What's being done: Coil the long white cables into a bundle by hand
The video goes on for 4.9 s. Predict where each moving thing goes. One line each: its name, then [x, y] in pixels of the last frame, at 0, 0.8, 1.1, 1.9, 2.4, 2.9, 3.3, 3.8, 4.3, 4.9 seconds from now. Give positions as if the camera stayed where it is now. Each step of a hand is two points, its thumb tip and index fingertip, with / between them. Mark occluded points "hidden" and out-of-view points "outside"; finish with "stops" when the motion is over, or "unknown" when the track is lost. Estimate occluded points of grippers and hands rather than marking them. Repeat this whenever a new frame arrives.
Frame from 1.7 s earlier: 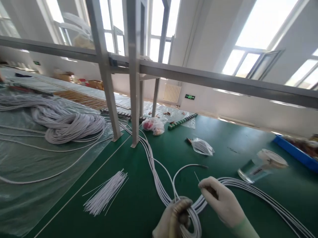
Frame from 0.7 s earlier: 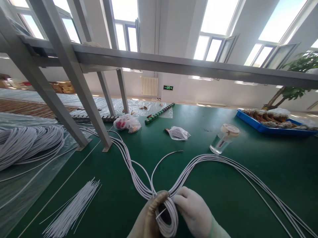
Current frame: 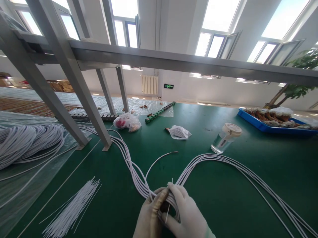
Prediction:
white coiled cable: [170, 208] [166, 222] [164, 219] [161, 218] [161, 217] [163, 208] [168, 214] [170, 214] [171, 216] [172, 219]
white twist tie: [168, 210] [168, 195] [167, 195] [164, 204] [168, 204] [172, 205] [176, 205] [179, 203] [178, 209] [181, 208]
left hand: [164, 195]/[165, 195] [166, 195]/[167, 196] [166, 202]/[163, 197] [159, 199]/[161, 199] [166, 211]/[166, 203] [174, 206]/[173, 204] [175, 212]/[172, 198] [175, 211]/[175, 198] [178, 216]/[176, 200] [181, 218]/[177, 201]
right hand: [167, 212]/[167, 185] [171, 198]/[164, 193] [166, 195]/[159, 196] [165, 206]/[159, 201] [173, 211]/[176, 221] [169, 195]/[175, 208] [176, 206]/[175, 213] [179, 196]/[181, 206] [178, 204]/[184, 211] [182, 207]/[180, 209]

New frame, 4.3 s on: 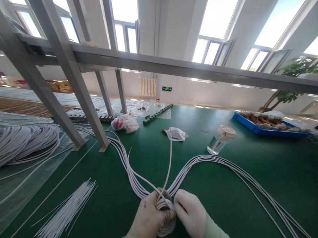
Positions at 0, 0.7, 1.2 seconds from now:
left hand: [174, 215]/[172, 200] [176, 217]/[172, 201] [178, 223]/[177, 205]
right hand: [173, 203]/[179, 211] [177, 206]/[176, 209] [176, 209]/[182, 217]

